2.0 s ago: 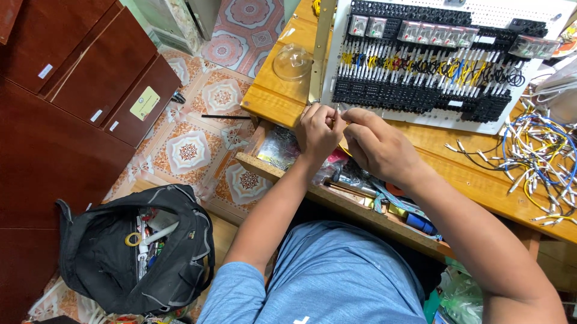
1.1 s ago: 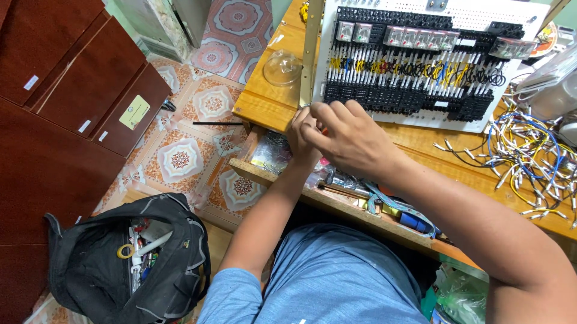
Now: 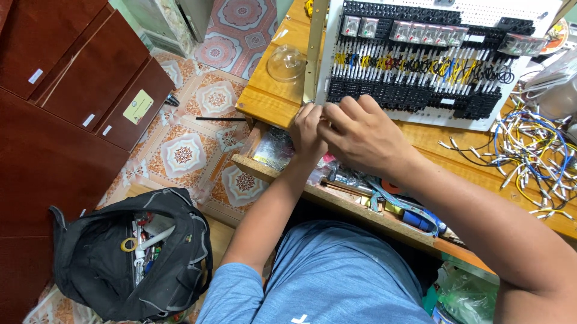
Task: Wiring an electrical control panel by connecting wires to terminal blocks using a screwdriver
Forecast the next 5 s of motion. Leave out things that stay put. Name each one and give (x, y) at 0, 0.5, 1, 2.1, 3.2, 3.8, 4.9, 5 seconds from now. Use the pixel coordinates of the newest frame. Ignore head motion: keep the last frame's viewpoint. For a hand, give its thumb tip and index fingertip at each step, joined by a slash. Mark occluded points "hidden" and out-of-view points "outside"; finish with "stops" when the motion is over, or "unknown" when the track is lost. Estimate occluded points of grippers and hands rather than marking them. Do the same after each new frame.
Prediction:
orange and blue screwdriver: (351, 117) (378, 112) (378, 121) (374, 125) hidden hidden (365, 160) (373, 162)
right hand: (329, 133)/(328, 128) (384, 118)/(381, 119) (384, 126)/(380, 128) (381, 132)/(376, 132) (337, 133)/(327, 117) (332, 138)/(323, 123) (346, 154)/(344, 135) (353, 153)/(348, 140)

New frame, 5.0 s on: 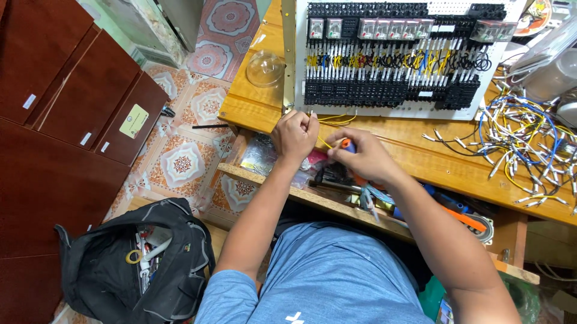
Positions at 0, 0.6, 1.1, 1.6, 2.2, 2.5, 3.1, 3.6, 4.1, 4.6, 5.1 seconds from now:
orange and blue screwdriver: (352, 162) (376, 148) (379, 148) (376, 149) (403, 147) (412, 128) (386, 134) (374, 126) (374, 130) (378, 118) (377, 117)
yellow wire with white ends: (325, 142) (344, 126) (316, 118) stops
left hand: (314, 116)/(306, 130) (336, 132)/(336, 126) (361, 124)/(360, 121) (363, 127)/(358, 128) (359, 122)/(352, 126) stops
right hand: (331, 155)/(325, 142) (365, 124)/(368, 119) (372, 117)/(373, 112) (369, 120)/(374, 117) (391, 118)/(389, 116) (435, 107)/(437, 112) (364, 133)/(379, 128) (370, 135)/(361, 129) (366, 137)/(360, 128) (374, 131)/(372, 124) (374, 130)/(371, 123)

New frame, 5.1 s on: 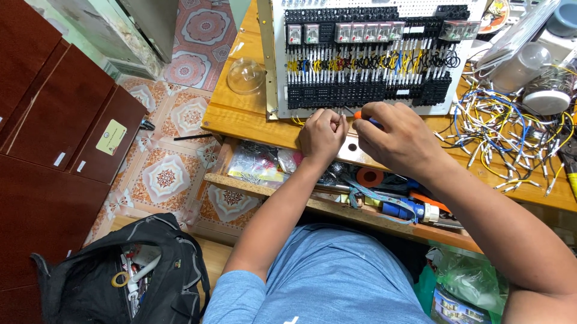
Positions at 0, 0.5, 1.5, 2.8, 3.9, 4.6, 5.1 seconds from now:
orange and blue screwdriver: (361, 116) (360, 116) (358, 117) (360, 123) (346, 112) (345, 112) (364, 133)
yellow wire with white ends: (298, 121) (298, 122) (299, 122) (299, 121) (298, 121) (298, 121) (320, 126)
left hand: (344, 118)/(338, 126) (343, 119)/(337, 126) (343, 119)/(339, 126) (343, 118)/(338, 125) (343, 115)/(339, 122) (343, 116)/(339, 123) (309, 137)/(308, 119)
right hand: (359, 129)/(356, 123) (355, 130)/(353, 122) (354, 130)/(354, 127) (359, 132)/(348, 126) (355, 132)/(354, 118) (352, 134)/(355, 124) (363, 143)/(365, 131)

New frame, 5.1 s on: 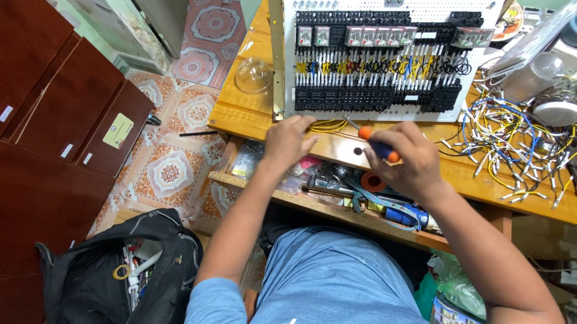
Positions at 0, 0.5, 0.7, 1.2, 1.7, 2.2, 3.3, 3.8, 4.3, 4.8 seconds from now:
orange and blue screwdriver: (371, 139) (359, 160) (363, 161) (416, 163) (565, 161) (540, 143) (390, 166) (387, 170) (378, 169) (377, 171)
short white wire: hidden hidden hidden hidden hidden hidden (366, 150) (324, 204) (306, 180) (288, 167)
left hand: (315, 140)/(315, 122) (311, 131)/(309, 124) (312, 130)/(309, 124) (316, 133)/(314, 127) (318, 131)/(317, 127) (318, 132)/(318, 126) (370, 124)/(372, 112) (358, 164)/(364, 161) (315, 146)/(315, 138) (298, 124)/(298, 118)
right hand: (370, 149)/(373, 137) (348, 160)/(350, 153) (350, 157)/(356, 149) (398, 163)/(404, 155) (546, 158)/(550, 151) (530, 149)/(532, 134) (363, 174)/(363, 160) (367, 156)/(365, 155) (356, 154)/(356, 152) (359, 159)/(358, 155)

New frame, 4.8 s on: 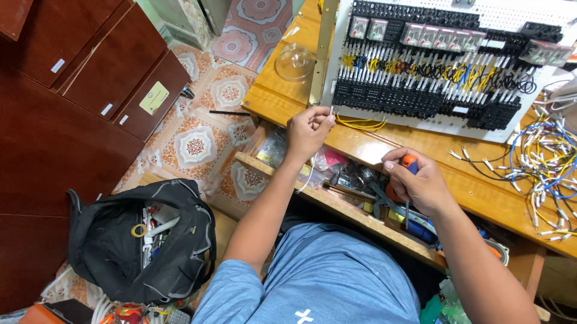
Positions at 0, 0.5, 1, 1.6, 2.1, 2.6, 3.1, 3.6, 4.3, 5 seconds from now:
orange and blue screwdriver: (405, 180) (405, 181) (404, 181) (404, 181) (404, 181) (399, 175) (351, 127) (323, 134) (334, 123) (346, 111)
right hand: (388, 165)/(388, 160) (387, 168)/(387, 162) (385, 169)/(386, 164) (383, 172)/(382, 165) (382, 173)/(381, 166) (378, 184)/(382, 171) (334, 129)/(337, 116) (311, 141)/(311, 132) (308, 134)/(317, 132) (349, 128)/(351, 125)

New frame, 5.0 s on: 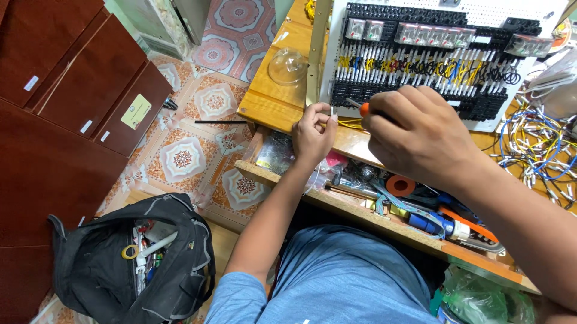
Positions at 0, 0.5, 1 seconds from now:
orange and blue screwdriver: (366, 109) (383, 124) (380, 135)
right hand: (370, 126)/(372, 122) (391, 139)/(389, 136) (386, 153)/(387, 150)

